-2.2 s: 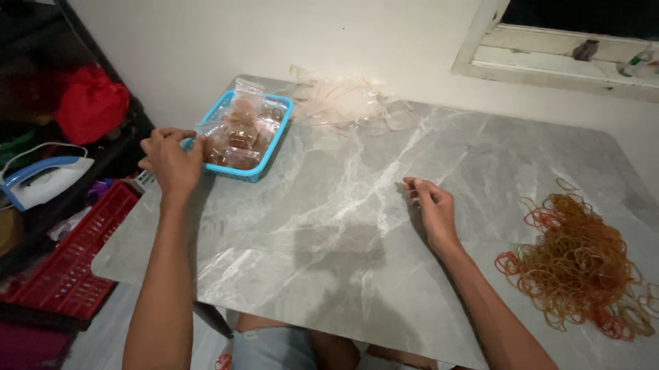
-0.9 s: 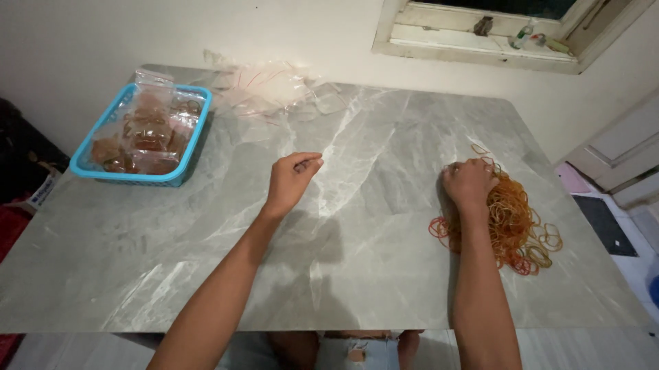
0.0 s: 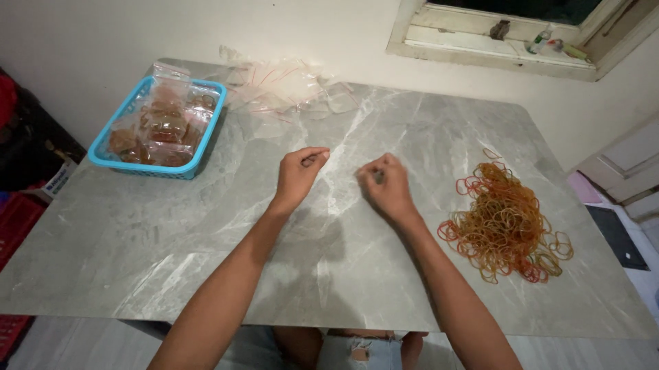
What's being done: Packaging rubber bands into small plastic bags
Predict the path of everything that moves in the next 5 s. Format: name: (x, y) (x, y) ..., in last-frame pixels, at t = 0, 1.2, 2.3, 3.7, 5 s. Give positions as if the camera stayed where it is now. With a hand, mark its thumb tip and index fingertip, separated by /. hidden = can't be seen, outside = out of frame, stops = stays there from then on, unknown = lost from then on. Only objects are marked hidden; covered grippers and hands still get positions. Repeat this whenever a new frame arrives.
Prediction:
right hand: (361, 173)/(361, 173) (467, 182)/(476, 181) (354, 179)/(355, 174) (429, 168)/(435, 161) (353, 179)/(353, 176)

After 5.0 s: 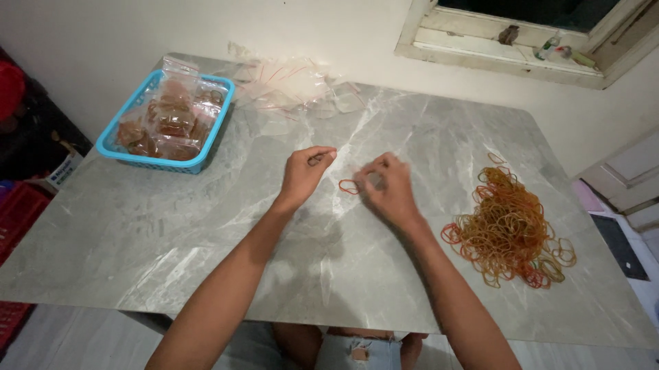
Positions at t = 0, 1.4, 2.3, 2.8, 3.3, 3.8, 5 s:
yellow rubber band: hidden hidden (483, 178) (448, 169) (349, 185) (350, 186) hidden
right hand: (359, 178)/(360, 176) (441, 174)/(450, 174) (494, 173)/(495, 175) (457, 165)/(460, 163) (357, 182)/(355, 178) (356, 180)/(355, 175) (473, 187)/(499, 190)

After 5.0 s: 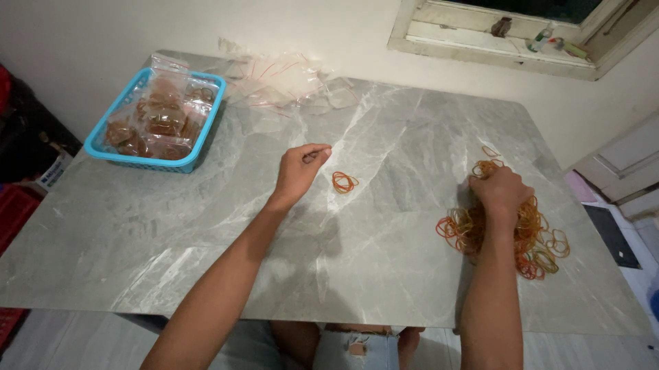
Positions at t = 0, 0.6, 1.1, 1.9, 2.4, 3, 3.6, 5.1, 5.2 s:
orange rubber band: hidden (479, 169) (408, 149) (338, 182) hidden hidden hidden hidden hidden
orange rubber band: hidden hidden hidden hidden hidden (477, 170) (473, 157) hidden hidden
right hand: (467, 180)/(493, 182) (490, 164)/(489, 166) (415, 146)/(416, 144) (337, 193)/(340, 190) (361, 171)/(368, 166) (473, 177)/(484, 178) (472, 161)/(481, 161) (395, 165)/(399, 157) (434, 170)/(435, 166)

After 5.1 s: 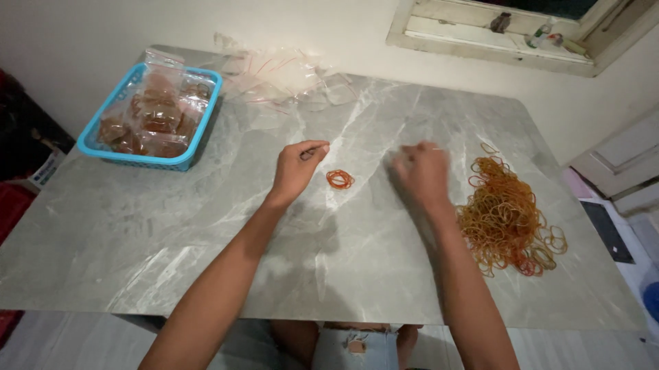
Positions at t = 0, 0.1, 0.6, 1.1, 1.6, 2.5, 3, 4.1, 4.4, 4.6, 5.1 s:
orange rubber band: hidden hidden hidden (416, 155) (340, 181) (336, 180) (336, 182) hidden hidden hidden hidden
right hand: (393, 162)/(397, 155) (432, 167)/(433, 164) (466, 177)/(486, 178) (425, 152)/(425, 151) (347, 178)/(348, 179) (333, 194)/(336, 187) (332, 193)/(339, 181) (488, 176)/(494, 179) (479, 169)/(486, 169) (479, 171)/(483, 171) (495, 162)/(495, 164)

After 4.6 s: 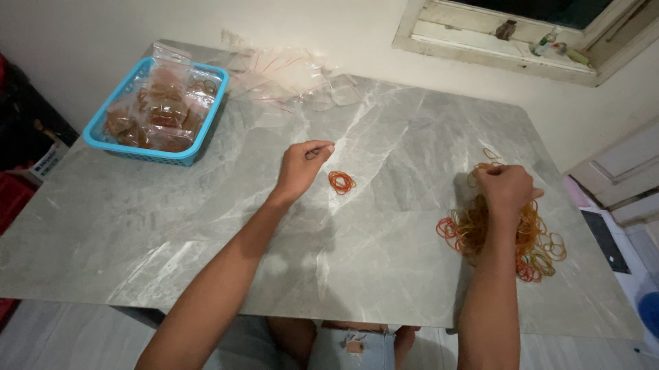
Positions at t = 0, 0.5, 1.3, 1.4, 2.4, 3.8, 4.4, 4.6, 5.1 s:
small clear plastic bag: hidden hidden hidden hidden hidden (288, 128) (345, 156) (348, 152) (359, 162)
yellow rubber band: (475, 176) (477, 173) (348, 177) (338, 181) hidden hidden hidden hidden hidden
yellow-brown rubber band: hidden hidden (450, 172) (450, 172) (446, 171) (346, 179) hidden hidden hidden
left hand: (329, 150)/(333, 146) (331, 149)/(334, 146) (331, 149)/(333, 146) (331, 150)/(334, 146) (331, 150)/(333, 147) (281, 131)/(279, 129) (329, 144)/(331, 145) (331, 142)/(323, 126) (362, 172)/(362, 166)
right hand: (481, 176)/(485, 176) (498, 168)/(497, 170) (355, 172)/(357, 171) (339, 185)/(342, 184) (444, 167)/(447, 176) (344, 178)/(345, 167) (360, 161)/(356, 154) (363, 159)/(363, 154) (359, 160)/(363, 156)

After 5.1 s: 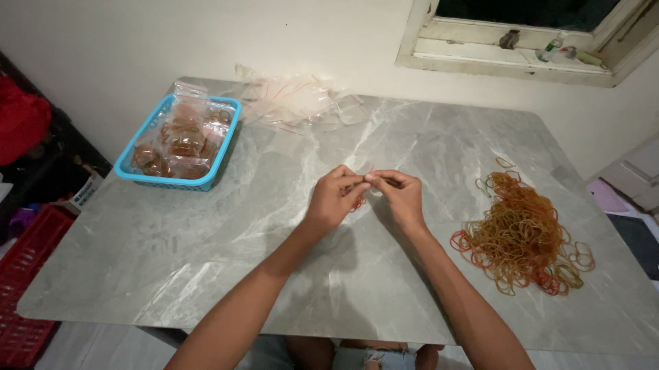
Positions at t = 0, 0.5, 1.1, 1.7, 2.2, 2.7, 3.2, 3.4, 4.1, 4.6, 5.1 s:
small clear plastic bag: (366, 179) (367, 181) (362, 186) (365, 182) (328, 161) (333, 168) (359, 186) (361, 187) (350, 174) (334, 166) (342, 171)
yellow-green rubber band: hidden hidden hidden hidden (353, 194) (365, 187) (365, 184) (364, 186) hidden hidden hidden
yellow rubber band: hidden hidden hidden hidden hidden hidden hidden hidden hidden (355, 185) (366, 168)
left hand: (368, 188)/(369, 182) (361, 179)/(363, 178) (365, 201)/(370, 167) (363, 193)/(363, 167) (333, 171)/(331, 145) (339, 177)/(339, 152) (359, 194)/(363, 170) (363, 198)/(367, 173) (355, 186)/(356, 158) (342, 172)/(339, 148) (344, 182)/(348, 157)
right hand: (365, 176)/(369, 172) (368, 173)/(372, 169) (366, 185)/(366, 178) (370, 174)/(370, 167) (360, 205)/(357, 192) (372, 185)/(371, 180) (368, 180)/(368, 179) (367, 188)/(369, 184) (382, 165)/(379, 170) (365, 196)/(361, 193) (378, 175)/(378, 173)

